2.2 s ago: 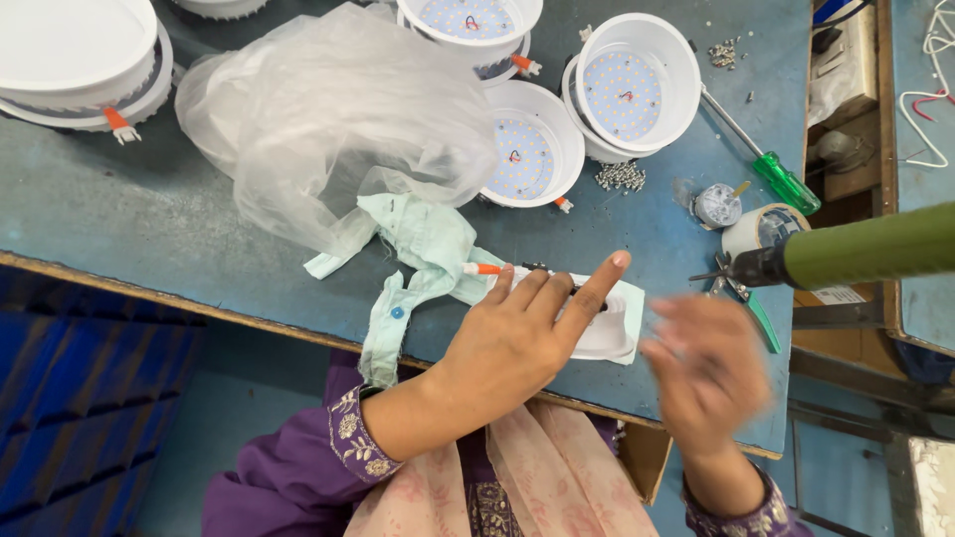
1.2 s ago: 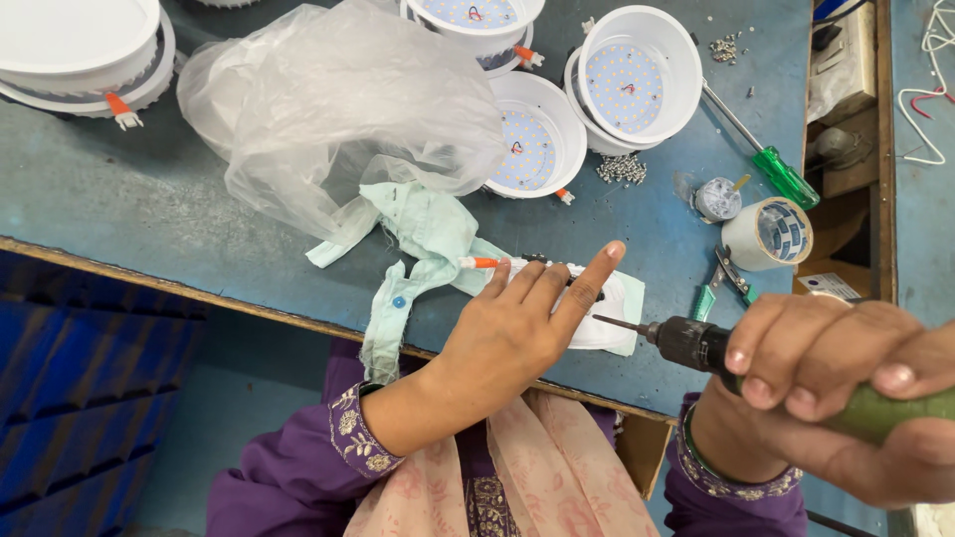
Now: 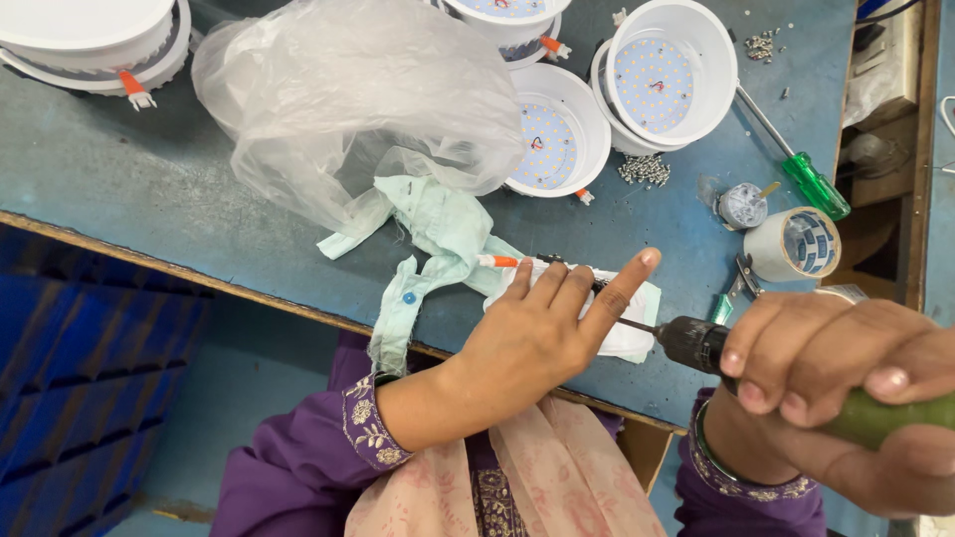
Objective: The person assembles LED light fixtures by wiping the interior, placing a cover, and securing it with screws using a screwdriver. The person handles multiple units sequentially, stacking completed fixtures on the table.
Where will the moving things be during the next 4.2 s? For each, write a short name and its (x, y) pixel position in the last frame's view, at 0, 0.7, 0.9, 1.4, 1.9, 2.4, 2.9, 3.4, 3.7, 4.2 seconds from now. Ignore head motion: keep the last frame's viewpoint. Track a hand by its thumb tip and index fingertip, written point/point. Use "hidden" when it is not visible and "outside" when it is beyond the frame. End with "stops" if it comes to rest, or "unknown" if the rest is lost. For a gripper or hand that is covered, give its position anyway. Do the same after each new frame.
white round LED light fixture: (589, 310) (592, 304) (586, 312) (559, 245) (505, 283) (56, 199) (292, 112) (222, 143) (223, 144) (155, 42)
green electric screwdriver: (813, 388) (870, 347) (893, 385) (942, 349) hidden hidden hidden hidden outside outside
mint green cloth: (445, 239) (445, 239) (445, 239) (445, 239) (619, 335) (484, 285) (489, 275) (456, 276) (456, 276) (484, 285)
stack of white LED light fixtures: (93, 30) (93, 30) (93, 30) (93, 30) (93, 30) (93, 30) (93, 30) (93, 30) (93, 30) outside
left hand: (585, 312)/(643, 249) (587, 303)/(648, 236) (583, 303)/(641, 244) (507, 203)/(495, 159) (438, 226)/(444, 182) (40, 231)/(1, 205) (263, 113)/(256, 109) (206, 166)/(164, 130) (167, 113)/(35, 63) (184, 76)/(18, 1)
right hand: (945, 487)/(881, 389) (860, 348)/(873, 318) (896, 362)/(888, 327) (908, 324)/(914, 311) (554, 349)/(562, 316) (544, 328)/(548, 309) (546, 327)/(552, 309) (503, 293)/(508, 256) (433, 298)/(429, 242) (487, 325)/(494, 284)

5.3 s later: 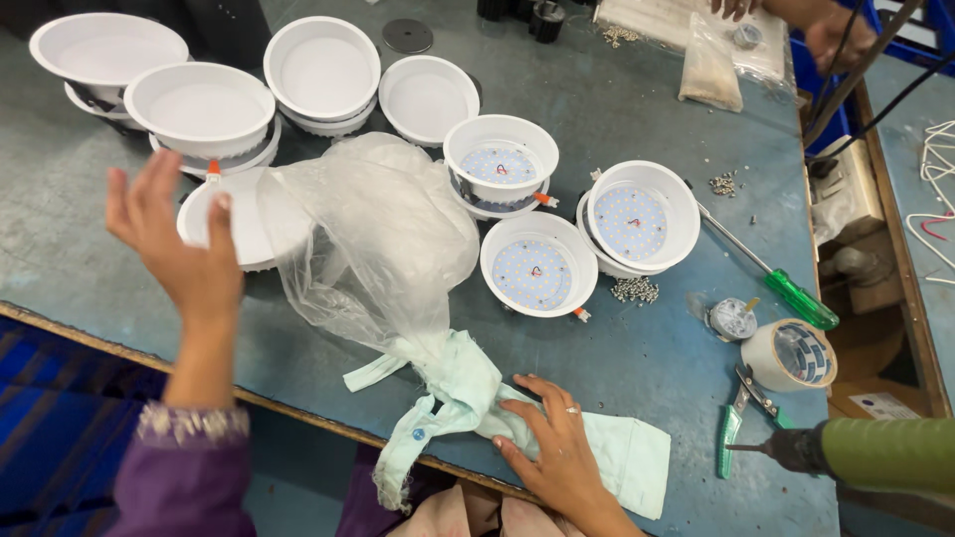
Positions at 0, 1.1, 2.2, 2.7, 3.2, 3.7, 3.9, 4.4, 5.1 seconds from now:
white round LED light fixture: (539, 264) (539, 264) (539, 264) (539, 264) (539, 264) (539, 264) (539, 264) (539, 264) (569, 308)
mint green cloth: (492, 410) (484, 425) (524, 412) (508, 402) (478, 404) (495, 408) (496, 408) (490, 403) (445, 379)
translucent plastic bag of covers: (376, 231) (376, 231) (376, 231) (376, 231) (372, 240) (347, 228) (338, 230) (358, 251) (346, 249)
white round diffuser cover: hidden hidden hidden hidden hidden hidden hidden (236, 245) (436, 362)
left hand: (226, 188)/(176, 152) (487, 466)/(496, 361) (490, 428)/(512, 384) (422, 388)/(427, 357) (397, 278)/(403, 252) (386, 255)/(393, 221) (387, 234)/(391, 203) (228, 270)/(237, 246) (406, 370)/(431, 354)
right hand: (501, 442)/(505, 406) (544, 368)/(526, 355) (567, 380)/(539, 356) (621, 462)/(599, 429) (597, 439)/(592, 442) (576, 451)/(581, 451) (573, 456)/(578, 456) (581, 442)/(580, 440) (612, 363)/(611, 348)

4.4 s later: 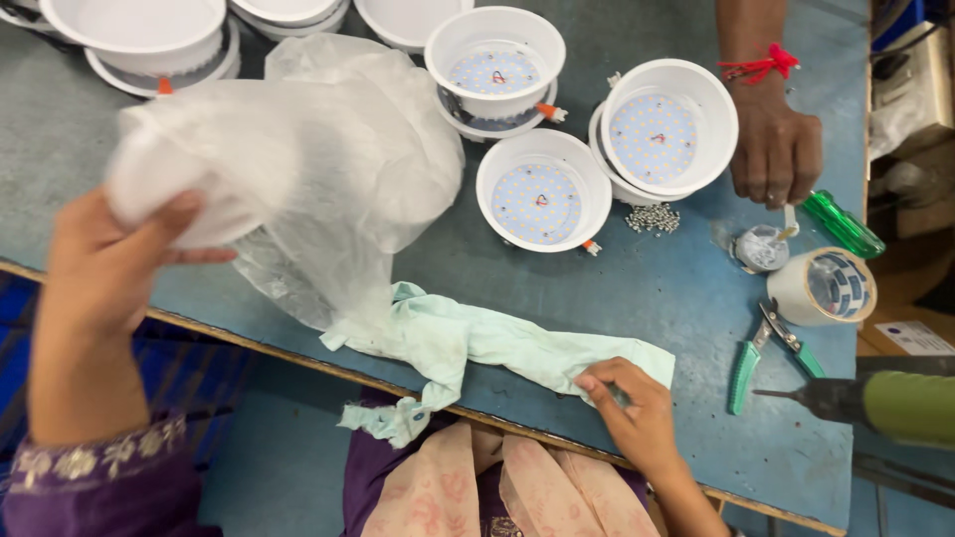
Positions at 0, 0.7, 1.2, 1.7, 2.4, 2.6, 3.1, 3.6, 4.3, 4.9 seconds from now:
white round LED light fixture: (543, 191) (575, 238) (585, 354) stops
mint green cloth: (485, 343) (426, 323) stops
white round diffuser cover: (194, 176) (432, 299) (439, 294) (528, 374) (589, 336) (611, 348) (593, 344) (617, 275) (604, 280) (611, 273)
left hand: (187, 205)/(198, 177) (399, 308)/(427, 290) (403, 309)/(434, 291) (493, 371)/(495, 306) (543, 377)/(527, 287) (544, 363)/(538, 301) (541, 362)/(550, 294) (575, 289)/(563, 230) (564, 277)/(557, 237) (573, 284)/(577, 234)
right hand: (586, 377)/(585, 375) (622, 296)/(622, 281) (625, 414)/(622, 374) (560, 449)/(599, 333) (636, 388)/(649, 304) (690, 380)/(658, 308) (687, 365)/(644, 304) (656, 307)/(653, 241) (664, 296)/(635, 272) (687, 305)/(649, 261)

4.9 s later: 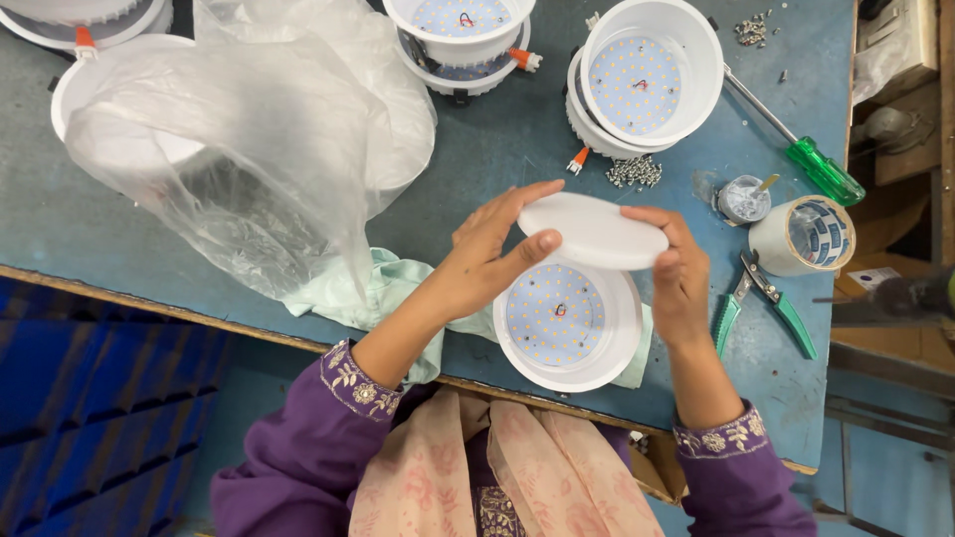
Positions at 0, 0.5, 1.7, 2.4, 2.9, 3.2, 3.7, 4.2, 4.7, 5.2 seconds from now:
white round LED light fixture: (567, 318) (578, 306) (575, 302) (570, 298) (566, 292) (567, 295) (582, 302) (608, 275) (605, 310) (602, 346)
white round diffuser cover: (592, 231) (570, 314) (566, 318) (564, 317) (564, 320) (565, 319) (572, 310) hidden hidden hidden
left hand: (553, 244)/(557, 191) (550, 385)/(542, 281) (530, 376)/(540, 308) (528, 363)/(528, 308) (519, 374)/(537, 360) (524, 372)/(541, 360) (512, 282)/(506, 256) (505, 283)/(529, 269) (562, 319)/(606, 257) (572, 373)/(611, 321)
right hand: (670, 260)/(631, 217) (604, 383)/(601, 291) (610, 375)/(589, 312) (603, 377)/(584, 329) (567, 393)/(574, 361) (572, 395)/(573, 364) (630, 294)/(637, 276) (653, 299)/(676, 303) (624, 332)/(646, 337) (566, 421)/(616, 345)

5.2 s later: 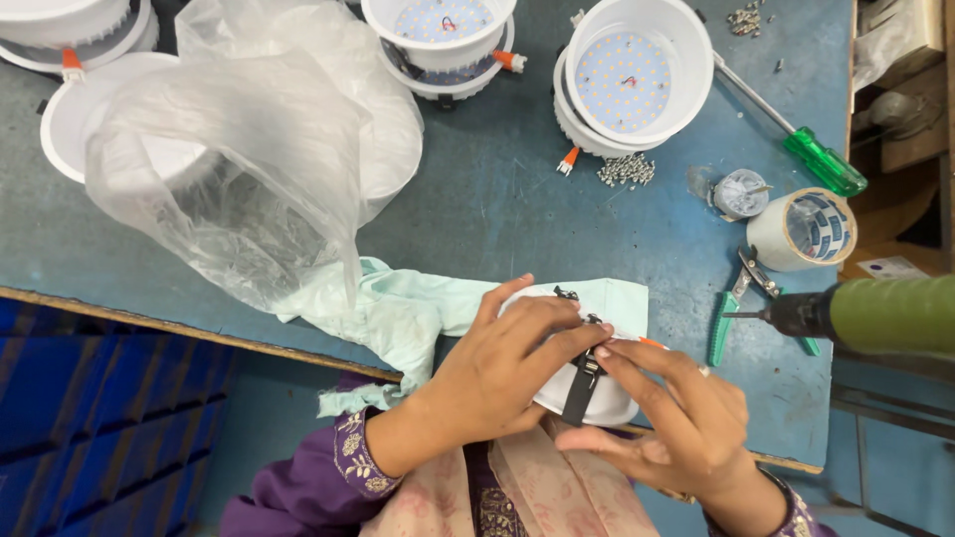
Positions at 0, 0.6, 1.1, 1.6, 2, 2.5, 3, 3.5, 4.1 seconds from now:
white round LED light fixture: (575, 362) (591, 360) (594, 351) (591, 354) stops
left hand: (565, 379)/(601, 326) (560, 371)/(617, 322) (561, 355)/(621, 310) (551, 347)/(613, 314) (550, 355)/(611, 319) (563, 359)/(610, 323) (559, 356)/(610, 323) (548, 347)/(609, 320) (571, 361)/(626, 331)
right hand: (559, 428)/(607, 350) (641, 346)/(639, 336) (646, 326)/(641, 324) (637, 336)/(635, 329) (632, 345)/(631, 338) (627, 350)/(629, 342) (625, 353)/(630, 345) (626, 350)/(629, 342) (614, 336)/(645, 328)

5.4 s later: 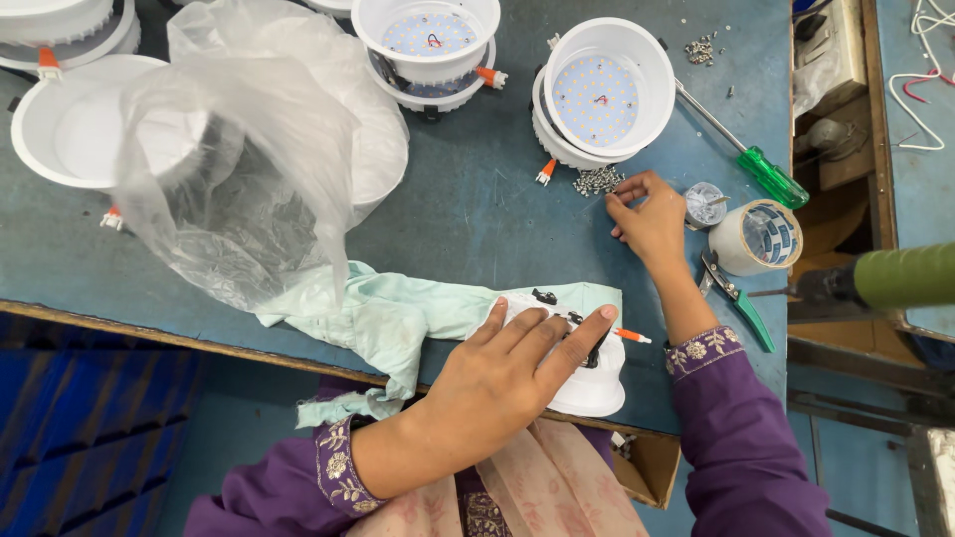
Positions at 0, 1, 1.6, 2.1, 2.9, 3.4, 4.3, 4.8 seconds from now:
white round LED light fixture: (567, 358) (562, 347) (562, 347) (560, 345) (572, 341) (574, 343) (574, 336) (572, 333)
green electric screwdriver: (888, 279) (888, 279) (888, 279) (888, 279) (846, 302) (804, 410) (766, 390) (748, 390)
left hand: (554, 362)/(603, 304) (577, 371)/(613, 296) (581, 369)/(615, 294) (579, 362)/(613, 292) (563, 350)/(606, 279) (566, 350)/(610, 279) (578, 344)/(613, 269) (583, 338)/(615, 264)
right hand: (610, 197)/(617, 195) (597, 378)/(604, 360) (594, 374)/(604, 353) (596, 368)/(617, 353) outside/(922, 311) outside/(939, 479) (908, 459)/(886, 462) (856, 449)/(859, 458)

